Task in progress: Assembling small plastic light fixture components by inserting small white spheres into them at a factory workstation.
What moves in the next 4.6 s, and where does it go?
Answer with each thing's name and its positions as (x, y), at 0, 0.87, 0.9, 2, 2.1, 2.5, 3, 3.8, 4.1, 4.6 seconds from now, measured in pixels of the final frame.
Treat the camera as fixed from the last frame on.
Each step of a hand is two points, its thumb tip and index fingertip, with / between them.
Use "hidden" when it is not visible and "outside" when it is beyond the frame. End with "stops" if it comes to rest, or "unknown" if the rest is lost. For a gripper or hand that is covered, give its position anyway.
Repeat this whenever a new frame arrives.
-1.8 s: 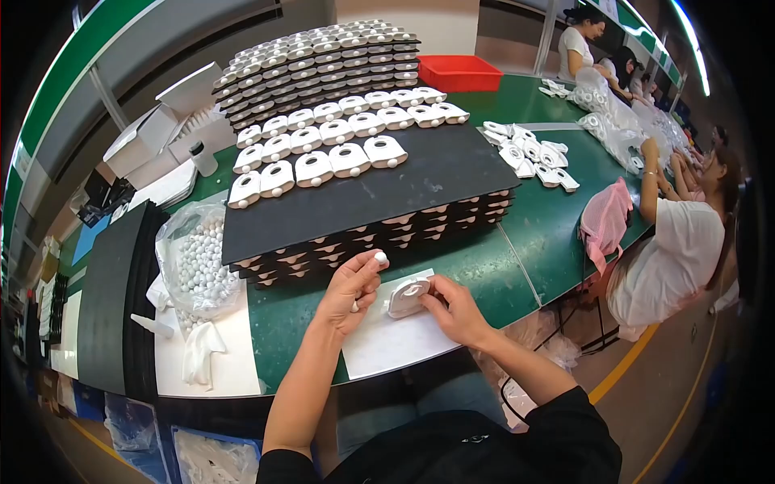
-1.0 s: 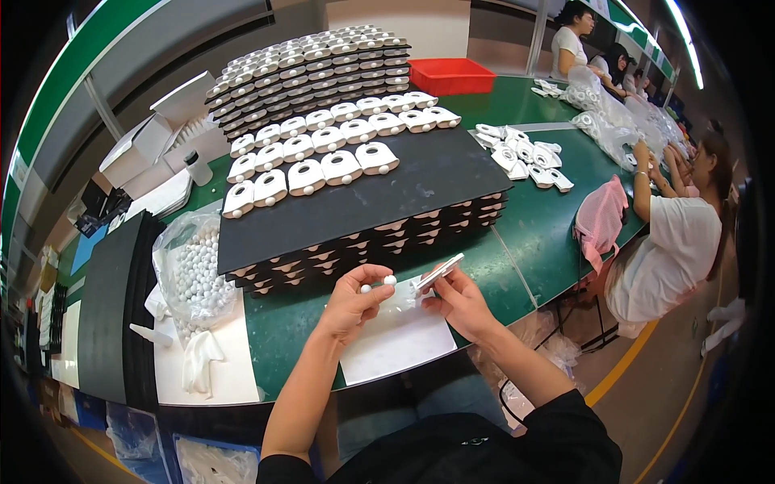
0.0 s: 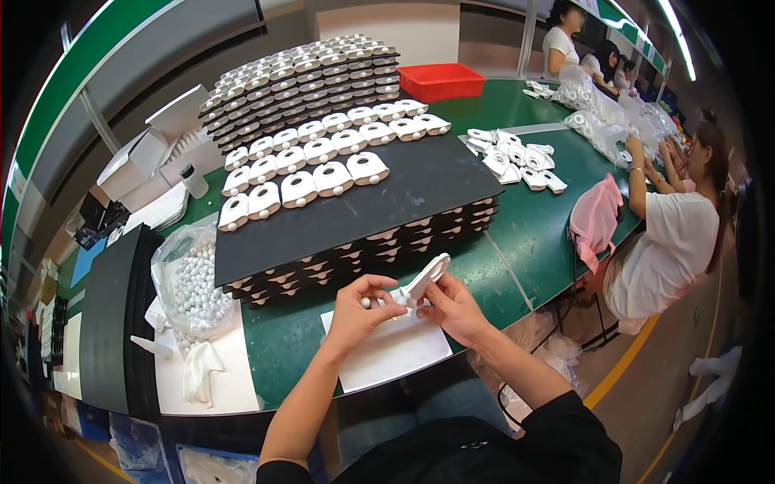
white plastic fixture housing: (426, 278) (395, 157) stops
white plastic fixture housing: hidden hidden hidden (511, 197) (518, 203) (520, 251) (455, 280) (400, 310) (394, 318) (436, 280)
handful of small white spheres: (373, 301) (347, 309) (346, 308) (341, 300) (340, 300) (344, 299) (350, 287) (359, 283) (362, 282) (386, 293)
left hand: (403, 310)/(396, 286) (358, 294)/(358, 272) (357, 290)/(357, 272) (330, 268)/(351, 278) (327, 266)/(348, 282) (341, 271)/(350, 267) (346, 266)/(361, 270) (361, 276)/(367, 263) (363, 275)/(371, 260) (391, 297)/(390, 282)
right hand: (429, 285)/(422, 278) (409, 142)/(412, 143) (411, 139)/(414, 139) (501, 200)/(492, 184) (516, 204)/(510, 187) (524, 266)/(525, 253) (474, 278)/(470, 272) (418, 306)/(416, 302) (413, 314)/(411, 306) (440, 285)/(430, 278)

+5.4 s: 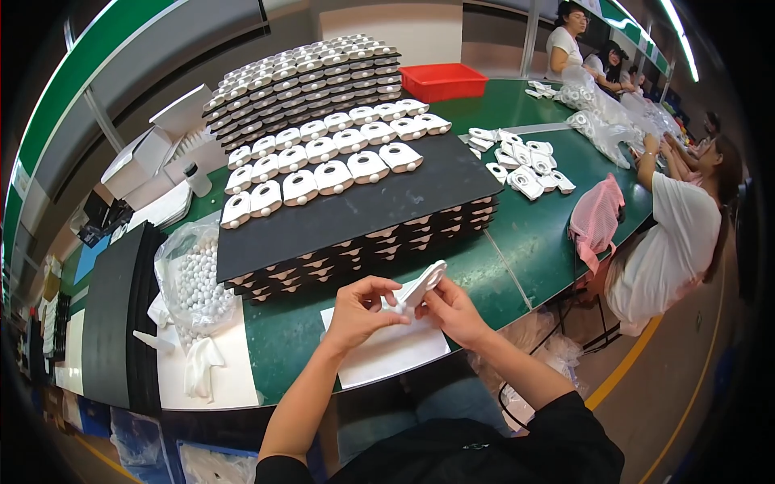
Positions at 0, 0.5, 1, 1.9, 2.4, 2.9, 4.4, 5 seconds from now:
white plastic fixture housing: (421, 287) (416, 206) (432, 153) stops
white plastic fixture housing: hidden hidden hidden (523, 244) (521, 240) (400, 301) (433, 278) (430, 280)
handful of small white spheres: hidden hidden (342, 305) (344, 307) (357, 271) (365, 271) (389, 293) (390, 296)
left hand: (406, 324)/(398, 288) (371, 284)/(372, 269) (355, 295)/(355, 276) (354, 269)/(360, 273) (348, 265)/(364, 268) (363, 274)/(367, 262) (398, 302)/(394, 287) (400, 306)/(398, 291)
right hand: (427, 294)/(419, 286) (439, 211)/(438, 194) (442, 143)/(447, 145) (517, 264)/(529, 256) (534, 246)/(533, 237) (424, 301)/(418, 295) (437, 284)/(427, 277) (436, 284)/(426, 277)

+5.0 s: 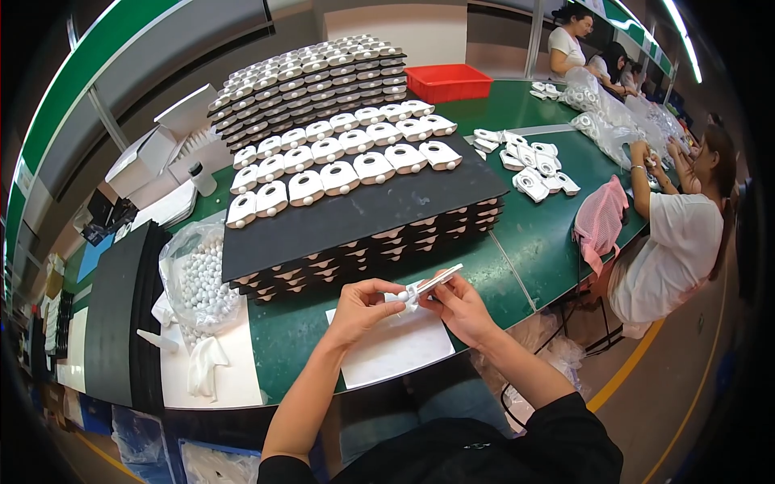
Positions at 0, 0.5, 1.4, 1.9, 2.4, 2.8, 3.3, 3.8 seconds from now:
white plastic fixture housing: (436, 281) (422, 290) (462, 146) (460, 143) (460, 143) (457, 142) (454, 141) (458, 146)
handful of small white spheres: (396, 296) (382, 300) (356, 306) hidden hidden hidden hidden hidden
left hand: (406, 306)/(404, 291) (410, 326)/(403, 298) (368, 273)/(380, 270) (360, 270)/(373, 267) (359, 271)/(372, 266) (358, 269)/(370, 266) (354, 269)/(365, 266) (357, 293)/(356, 268)
right hand: (441, 285)/(432, 277) (433, 291)/(426, 285) (462, 143)/(468, 143) (435, 167)/(456, 146) (420, 171)/(413, 147) (428, 171)/(422, 148) (441, 165)/(444, 146) (525, 199)/(533, 188)

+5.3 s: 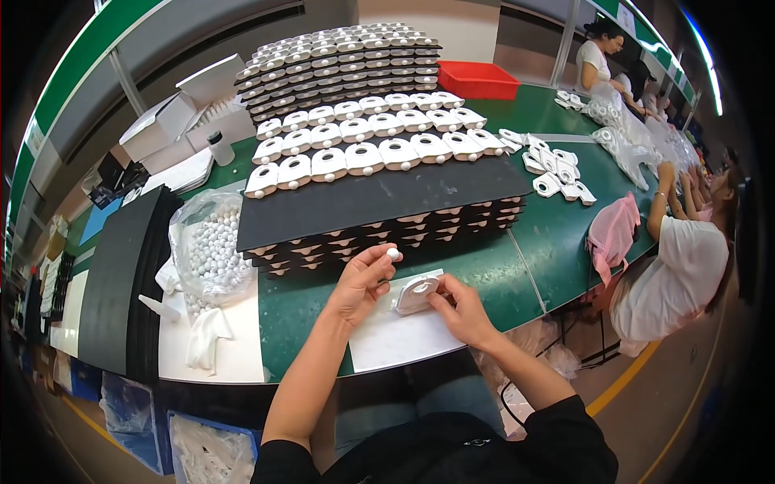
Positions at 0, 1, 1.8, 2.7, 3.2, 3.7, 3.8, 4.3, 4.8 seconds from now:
white plastic fixture housing: (417, 294) (454, 267) (433, 276) (261, 218) stops
white plastic fixture housing: hidden hidden hidden hidden hidden (563, 189) (551, 190) (564, 207) (568, 211)
white plastic fixture housing: hidden hidden hidden hidden hidden (544, 183) (533, 188) (538, 200) (538, 200)
handful of small white spheres: (392, 254) (414, 279) hidden hidden hidden hidden hidden hidden hidden
left hand: (390, 259)/(395, 245) (418, 290)/(413, 276) (424, 319)/(414, 284) (395, 255)/(406, 261) (382, 259)/(399, 258) (384, 256)/(396, 257) (382, 257)/(390, 255) (187, 236)/(181, 230) (243, 243)/(223, 240)
right hand: (432, 298)/(431, 291) (453, 274)/(445, 264) (439, 286)/(430, 275) (270, 210)/(281, 202) (536, 133)/(542, 115) (544, 189)/(558, 183) (533, 193)/(545, 183) (561, 214)/(578, 207) (575, 216)/(576, 217)

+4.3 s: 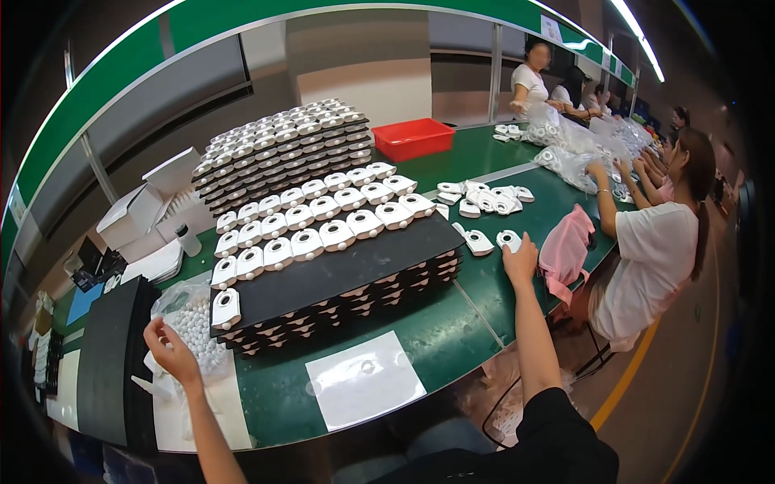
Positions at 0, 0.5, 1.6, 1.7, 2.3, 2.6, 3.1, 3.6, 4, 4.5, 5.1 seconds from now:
white plastic fixture housing: (510, 241) (513, 243) (512, 241) (512, 241) (512, 241) (513, 242) (449, 298) (374, 352) (377, 351) (385, 346) (394, 326)
handful of small white spheres: hidden hidden hidden hidden (172, 302) (161, 320) (251, 371) (335, 338) (331, 346) (334, 336) (348, 345)
left hand: (165, 326)/(160, 321) (216, 329)/(198, 328) (211, 300)/(197, 293) (212, 299)/(198, 292) (186, 293)/(176, 295) (148, 314)/(151, 312) (238, 354)/(247, 349) (340, 321)/(348, 314) (331, 323)/(345, 321) (346, 335)/(348, 320) (372, 352)/(365, 340)
right hand: (508, 248)/(523, 236) (521, 246)/(523, 246) (520, 244)/(523, 244) (521, 245)/(524, 244) (519, 245)/(524, 239) (522, 244)/(526, 239) (465, 302)/(466, 300) (388, 355)/(385, 347) (389, 354)/(388, 348) (391, 350)/(387, 342) (399, 331)/(391, 324)

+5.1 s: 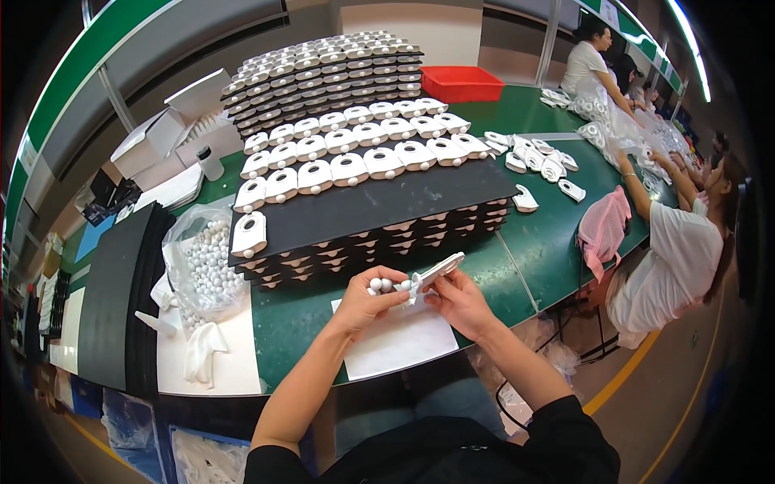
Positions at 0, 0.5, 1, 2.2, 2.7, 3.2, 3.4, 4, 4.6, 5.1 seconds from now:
white plastic fixture housing: (438, 271) (432, 270) (352, 221) (280, 224) stops
white plastic fixture housing: (524, 200) (524, 200) (524, 200) (524, 200) (524, 200) (524, 200) (522, 201) (530, 265) (411, 297) (412, 300)
handful of small white spheres: (384, 286) (381, 287) (360, 273) (354, 280) (351, 290) (361, 287) (355, 284) (364, 278) (366, 273) (369, 274)
left hand: (409, 296)/(403, 282) (414, 301)/(400, 293) (383, 264)/(381, 275) (348, 245)/(362, 262) (338, 243)/(354, 278) (358, 248)/(367, 271) (358, 254)/(373, 259) (374, 263)/(378, 250) stops
right hand: (440, 277)/(432, 269) (437, 279)/(429, 269) (377, 226)/(373, 202) outside outside (545, 196)/(551, 182) (529, 208)/(534, 200) (535, 270)/(542, 258) (426, 301)/(425, 294) (428, 302)/(428, 295)

